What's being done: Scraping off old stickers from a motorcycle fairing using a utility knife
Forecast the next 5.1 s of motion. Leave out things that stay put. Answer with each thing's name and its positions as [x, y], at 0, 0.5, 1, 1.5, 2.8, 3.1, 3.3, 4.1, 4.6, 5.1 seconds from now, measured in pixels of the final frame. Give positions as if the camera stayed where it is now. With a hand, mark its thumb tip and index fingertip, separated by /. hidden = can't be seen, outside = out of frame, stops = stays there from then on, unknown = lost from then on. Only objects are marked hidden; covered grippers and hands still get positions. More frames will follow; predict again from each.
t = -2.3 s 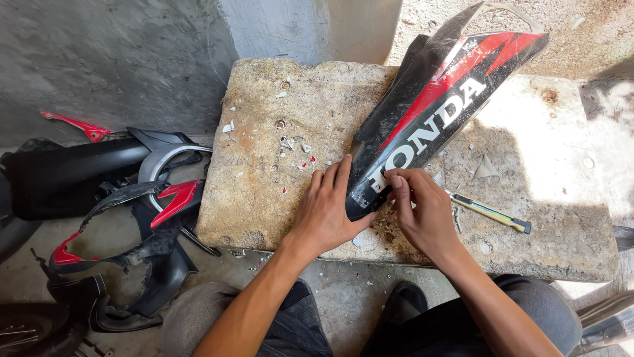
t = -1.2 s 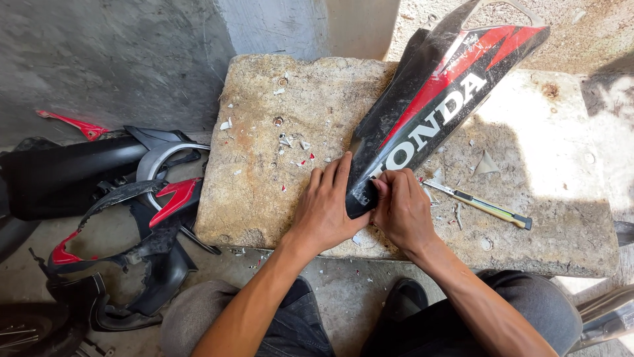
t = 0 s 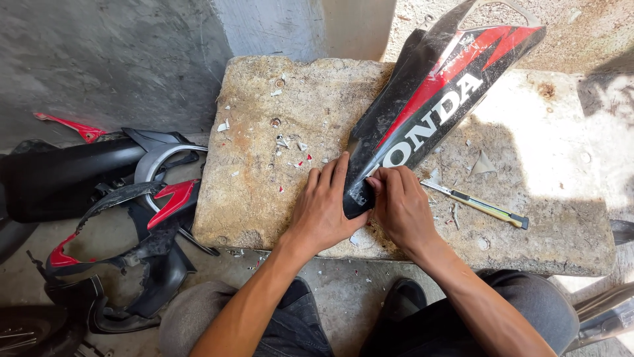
right hand: [369, 179]/[376, 179] [378, 177]/[381, 181] [372, 180]/[377, 179] [383, 175]/[382, 180] [424, 174]/[430, 171] [397, 203]/[396, 201] [392, 194]/[388, 182] [388, 184]/[388, 174] [387, 179]/[392, 175] [449, 196]/[444, 176]

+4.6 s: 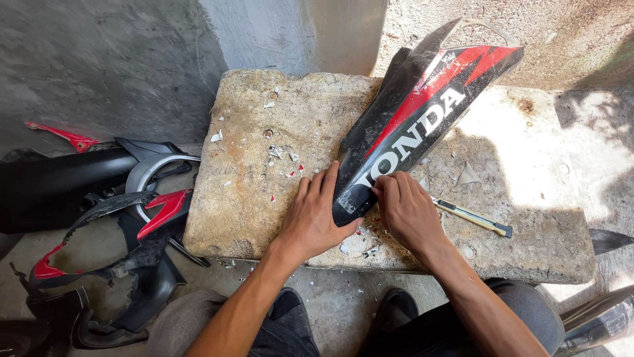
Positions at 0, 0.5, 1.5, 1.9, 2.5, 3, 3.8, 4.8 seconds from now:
yellow utility knife: [466, 215] [464, 205] [455, 180] [378, 212] [385, 214] [384, 215] [386, 218] [388, 219]
left hand: [357, 221]/[334, 163] [350, 223]/[328, 164] [354, 190]/[334, 161] [354, 189]/[330, 165] [361, 197]/[331, 166] stops
right hand: [376, 188]/[381, 184] [435, 204]/[429, 186] [451, 185]/[449, 173] [378, 216]/[376, 200] [372, 215]/[366, 205] stops

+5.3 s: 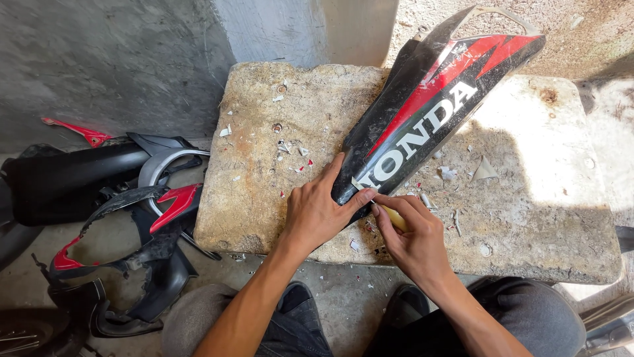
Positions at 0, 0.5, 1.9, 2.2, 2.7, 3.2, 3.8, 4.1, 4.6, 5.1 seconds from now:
yellow utility knife: [392, 215] [390, 215] [441, 208] stops
left hand: [368, 192]/[339, 159] [370, 196]/[340, 159] [372, 208]/[346, 158] stops
right hand: [377, 210]/[373, 201] [377, 213]/[377, 201] [386, 198]/[388, 181] [370, 202]/[364, 194] [372, 202]/[370, 200] [374, 198]/[372, 198] [368, 194]/[369, 195] [377, 189]/[375, 192] [371, 199]/[372, 194] [376, 197]/[376, 192]

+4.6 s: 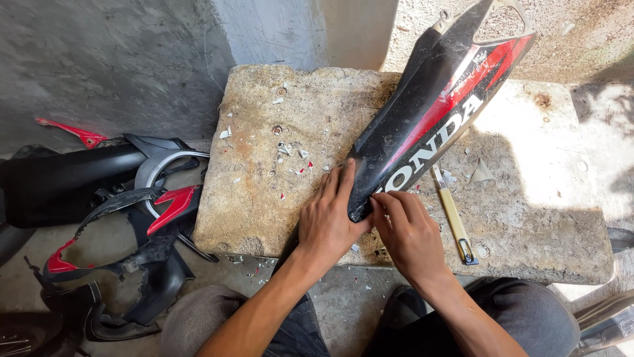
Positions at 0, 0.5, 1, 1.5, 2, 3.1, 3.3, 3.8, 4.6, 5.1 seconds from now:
black and red Honda fairing: [428, 111] [429, 111] [425, 112] [423, 111] [426, 112] [412, 118] [414, 118] [420, 119] stops
yellow utility knife: [453, 213] [453, 213] [453, 213] [453, 213] [457, 201] [408, 212] [407, 218] [401, 227] stops
left hand: [375, 210]/[350, 156] [374, 211]/[351, 159] [377, 213]/[349, 158] [377, 211]/[347, 158] [376, 202]/[344, 158] [373, 217]/[332, 170] [376, 213]/[334, 168] [383, 209]/[340, 166] stops
right hand: [376, 202]/[377, 196] [380, 199]/[381, 195] [397, 197]/[393, 195] [422, 205]/[417, 203] [448, 208]/[455, 194] [395, 211]/[396, 195] [388, 214]/[393, 202] [387, 226]/[383, 216] [381, 225]/[380, 219] [381, 228]/[383, 220]

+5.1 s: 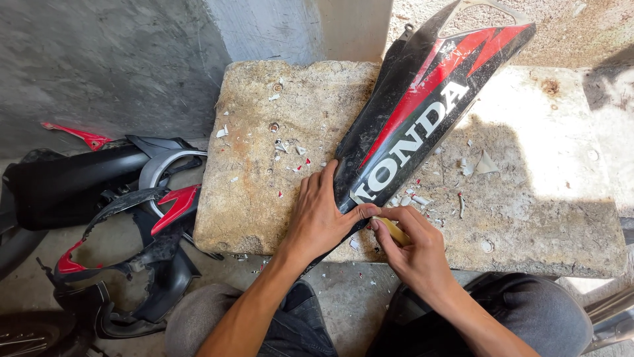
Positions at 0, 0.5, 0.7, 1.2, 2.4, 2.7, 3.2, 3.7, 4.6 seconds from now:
yellow utility knife: [393, 229] [394, 229] [393, 229] [393, 225] [388, 230] [390, 232] [457, 198] [459, 210] [459, 210]
left hand: [375, 211]/[333, 162] [375, 211]/[334, 161] [370, 210]/[336, 163] [376, 209]/[332, 163] [374, 209]/[333, 164] [375, 212]/[332, 164] [377, 218]/[332, 164] [376, 217]/[331, 163] [358, 210]/[334, 166]
right hand: [376, 226]/[378, 218] [376, 225]/[375, 215] [376, 225]/[378, 217] [377, 226]/[377, 211] [371, 226]/[376, 218] [376, 223]/[375, 217] [441, 186]/[457, 181] [250, 337]/[231, 326] [357, 193]/[364, 194]

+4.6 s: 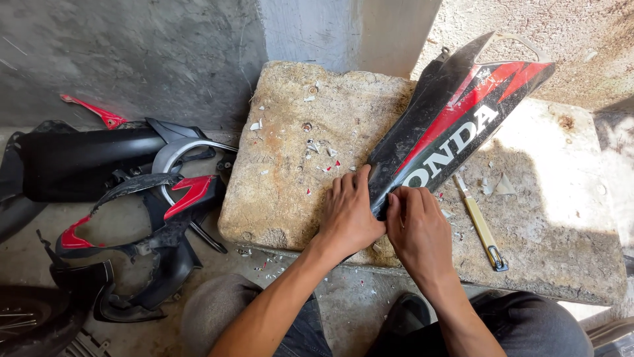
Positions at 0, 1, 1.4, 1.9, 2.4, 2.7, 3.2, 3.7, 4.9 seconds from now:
left hand: [387, 212]/[366, 169] [399, 218]/[366, 167] [394, 219]/[367, 169] [397, 220]/[367, 168] [412, 219]/[369, 168] [403, 215]/[368, 169] [389, 216]/[373, 169] [401, 218]/[374, 168] [408, 225]/[373, 169]
right hand: [392, 195]/[396, 197] [392, 204]/[392, 198] [393, 201]/[403, 202] [414, 200]/[412, 198] [423, 195]/[416, 200] [394, 207]/[398, 196] [399, 209]/[404, 210] [415, 206]/[411, 207] [408, 216]/[406, 218]

